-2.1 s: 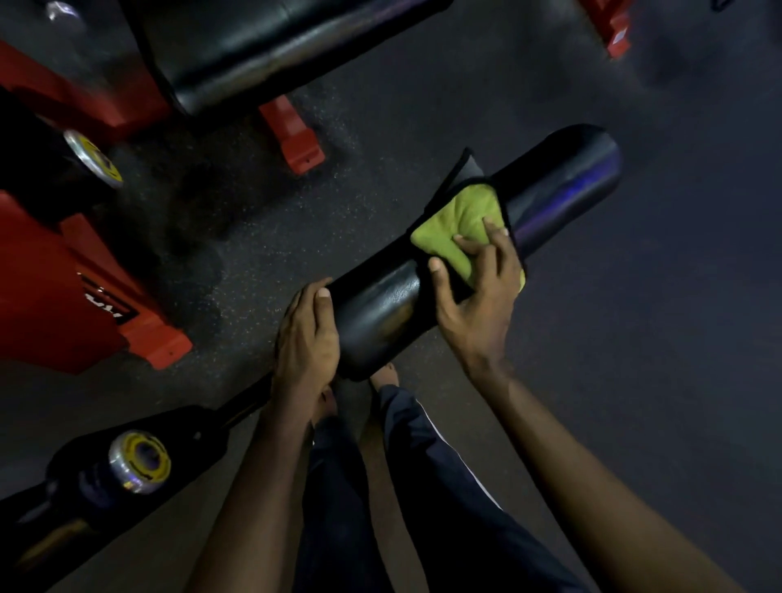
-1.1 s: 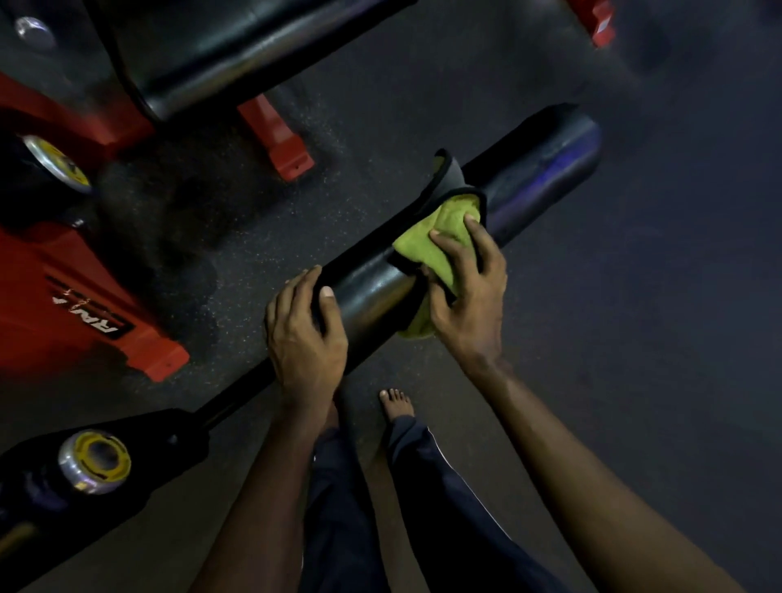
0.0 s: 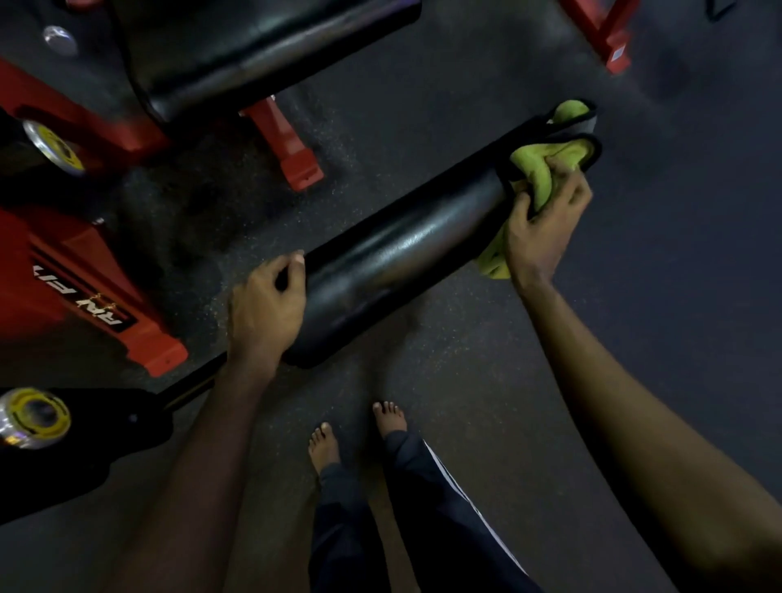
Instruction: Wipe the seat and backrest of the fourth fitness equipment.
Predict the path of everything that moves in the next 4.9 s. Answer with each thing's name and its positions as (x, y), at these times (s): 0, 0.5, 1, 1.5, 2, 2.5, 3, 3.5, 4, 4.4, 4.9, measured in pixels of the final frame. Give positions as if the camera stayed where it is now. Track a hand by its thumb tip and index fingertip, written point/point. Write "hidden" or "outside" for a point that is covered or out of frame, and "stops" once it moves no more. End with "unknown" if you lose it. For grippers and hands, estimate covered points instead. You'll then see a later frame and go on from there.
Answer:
green and grey cleaning cloth: (544, 174) (328, 295) (312, 327) (395, 296) (504, 217) (465, 238) (326, 359) (437, 305) outside hidden hidden
left hand: (295, 253)/(300, 254) (261, 275)/(287, 275) (252, 294)/(268, 283) (294, 281)/(296, 256) (344, 254)/(323, 243) (335, 229)/(326, 238) (331, 221)/(340, 251) (363, 119)/(372, 165) unknown
right hand: (524, 199)/(550, 167) (319, 349)/(320, 295) (310, 376)/(302, 323) (378, 358)/(382, 311) (502, 237)/(529, 196) (436, 284)/(458, 238) (315, 389)/(319, 336) (470, 232)/(470, 211) unknown

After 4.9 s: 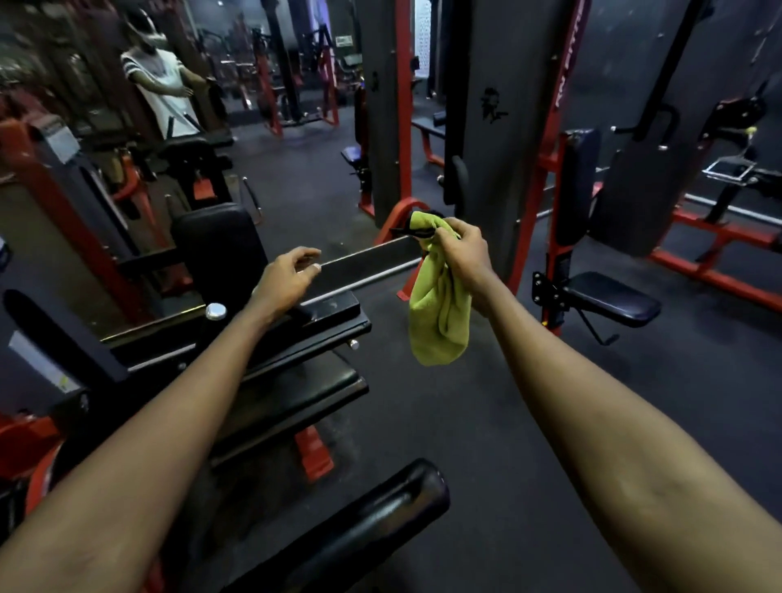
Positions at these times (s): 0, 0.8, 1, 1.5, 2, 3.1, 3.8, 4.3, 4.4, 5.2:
green and grey cleaning cloth: (437, 291) (378, 210) (373, 202) (333, 205) (290, 193) (227, 219) (216, 221) (217, 222) (213, 222) (220, 228)
left hand: (317, 265)/(319, 253) (274, 217)/(270, 210) (276, 216)/(270, 210) (253, 207)/(248, 203) (231, 205)/(224, 202) (229, 245)/(209, 243) (232, 259)/(207, 250) (231, 267)/(210, 255) (234, 272)/(211, 259) (244, 285)/(223, 281)
right hand: (436, 231)/(424, 227) (368, 167)/(358, 169) (358, 162)/(349, 166) (318, 172)/(309, 175) (271, 171)/(264, 171) (214, 219)/(197, 214) (194, 221)/(175, 218) (204, 226)/(183, 221) (195, 230)/(177, 225) (212, 248)/(196, 247)

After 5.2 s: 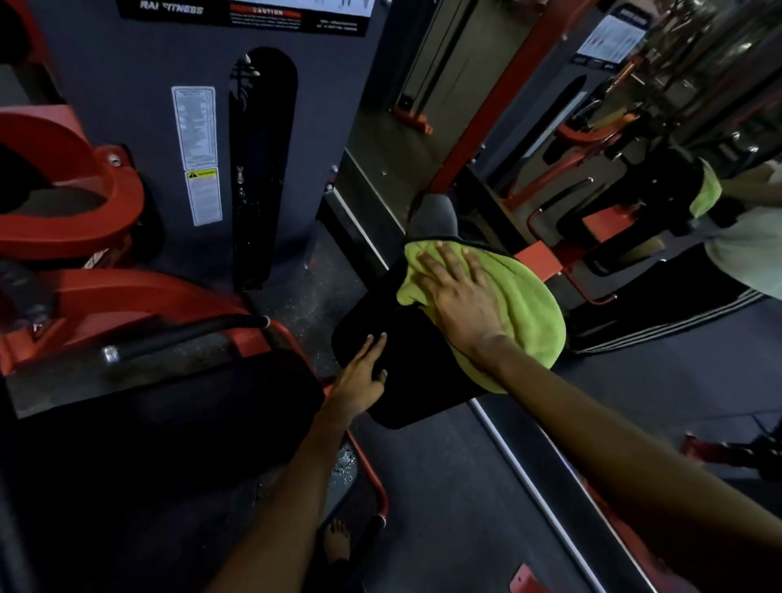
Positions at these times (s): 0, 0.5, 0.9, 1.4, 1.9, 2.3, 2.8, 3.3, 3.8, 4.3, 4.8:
green and grey cleaning cloth: (486, 306) (494, 307) (519, 332) (523, 327) (522, 352) (517, 361) (479, 393) (452, 408) (436, 420) (413, 420) (386, 432)
left hand: (385, 375)/(386, 332) (398, 351)/(400, 308) (428, 314)/(439, 271) (448, 283)/(457, 241) (461, 301)/(496, 252) (455, 287)/(501, 251) (467, 323)/(491, 252) (476, 327)/(487, 249) (479, 329)/(487, 249) (470, 326)/(456, 256) (378, 354)/(378, 321)
right hand: (432, 304)/(427, 273) (449, 295)/(452, 265) (523, 339)/(524, 303) (535, 319)/(561, 287) (512, 367)/(560, 350) (515, 379)/(549, 340) (473, 384)/(513, 369) (448, 398)/(475, 397) (437, 415)/(462, 406) (415, 421)/(435, 414) (380, 438)/(395, 417)

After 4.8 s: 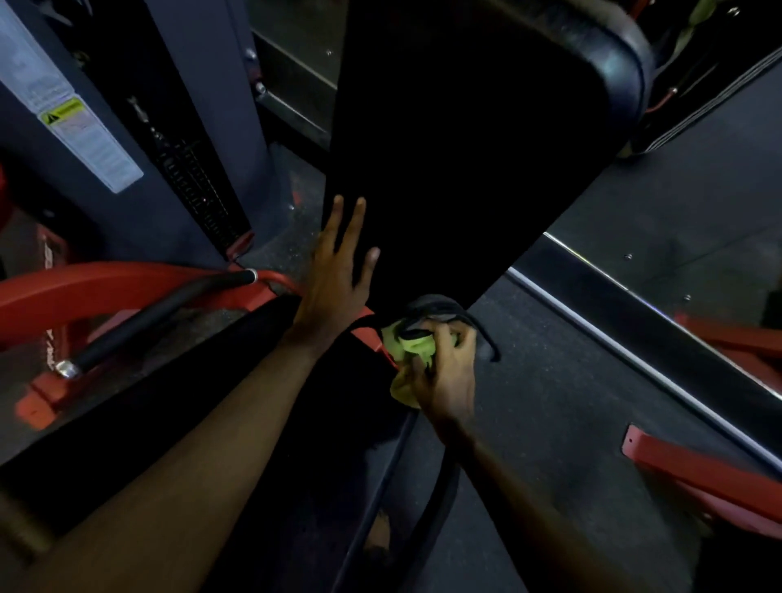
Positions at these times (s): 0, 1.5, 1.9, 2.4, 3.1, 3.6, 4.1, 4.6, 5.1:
green and grey cleaning cloth: (420, 345) (377, 304) (414, 311) (379, 264) (358, 245) (365, 170) (396, 254) (386, 208) (403, 180)
left hand: (370, 248)/(352, 204) (302, 372)/(279, 342) (303, 371)/(280, 343) (302, 371)/(279, 341) (348, 298)/(327, 272) (348, 291)/(326, 266) (347, 297)/(326, 265) (332, 275)/(325, 251) (341, 258)/(329, 234)
right hand: (417, 354)/(425, 322) (386, 335)/(351, 306) (445, 330)/(412, 306) (377, 263)/(357, 233) (341, 241)/(327, 212) (355, 170)/(339, 151) (386, 250)/(349, 216) (360, 240)/(361, 177) (388, 170)/(359, 99)

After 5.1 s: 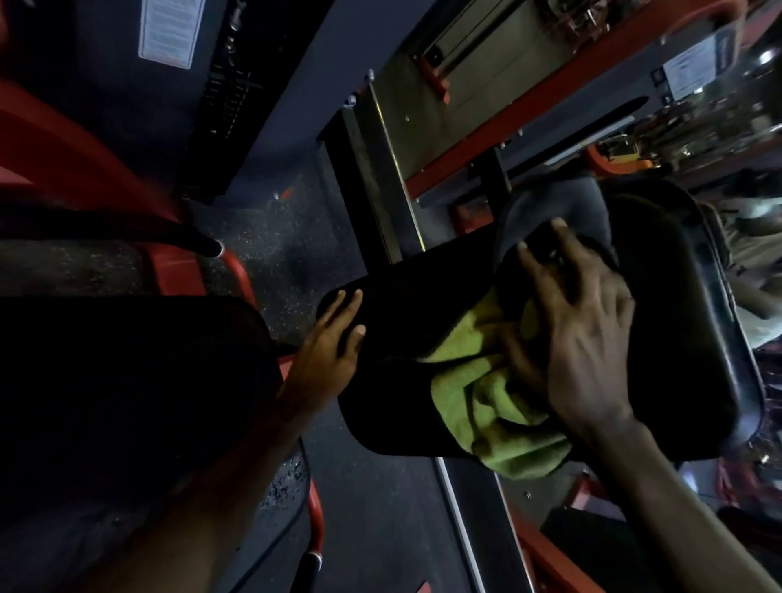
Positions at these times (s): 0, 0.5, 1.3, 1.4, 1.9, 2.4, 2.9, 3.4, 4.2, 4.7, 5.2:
green and grey cleaning cloth: (516, 342) (510, 311) (589, 321) (619, 355) (643, 386) (618, 389) (480, 441) (430, 434) (315, 458) (304, 473) (296, 471)
left hand: (360, 328)/(360, 295) (348, 327)/(360, 288) (450, 330)/(450, 264) (453, 331)/(451, 263) (431, 329)/(497, 262) (447, 342)/(490, 264) (408, 322)/(470, 281) (389, 333)/(439, 296) (218, 380)/(222, 357) (216, 383)/(227, 353) (207, 381)/(222, 355)
right hand: (507, 323)/(529, 252) (499, 280)/(515, 228) (588, 301)/(640, 235) (612, 327)/(666, 259) (662, 370)/(698, 312) (614, 382)/(679, 346) (461, 446)/(502, 412) (410, 455)/(439, 413) (274, 457)/(292, 416) (245, 465)/(268, 430) (240, 481)/(264, 449)

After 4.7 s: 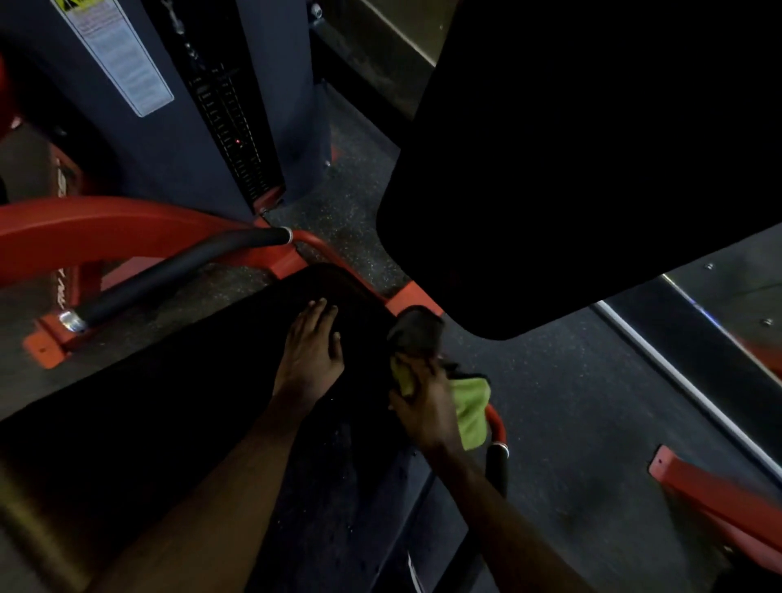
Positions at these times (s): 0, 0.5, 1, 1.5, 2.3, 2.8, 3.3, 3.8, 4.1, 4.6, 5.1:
green and grey cleaning cloth: (440, 381) (435, 382) (419, 380) (387, 362) (370, 345) (373, 346) (330, 301) (354, 329) (323, 302) (328, 298) (331, 288)
left hand: (333, 338)/(331, 312) (326, 339)/(328, 315) (287, 370)/(277, 343) (258, 393)/(239, 360) (260, 389)/(241, 358) (259, 388)/(240, 358) (259, 387)/(240, 357) (259, 388)/(240, 358) (260, 387)/(240, 359) (224, 355)/(211, 328) (225, 356)/(216, 324)
right hand: (385, 391)/(391, 358) (389, 405)/(401, 374) (373, 400)/(388, 345) (325, 351)/(325, 302) (322, 353)/(335, 311) (361, 334)/(369, 304) (281, 326)/(301, 277) (300, 342)/(316, 304) (288, 325)/(295, 289) (273, 302)/(288, 275) (280, 273)/(300, 254)

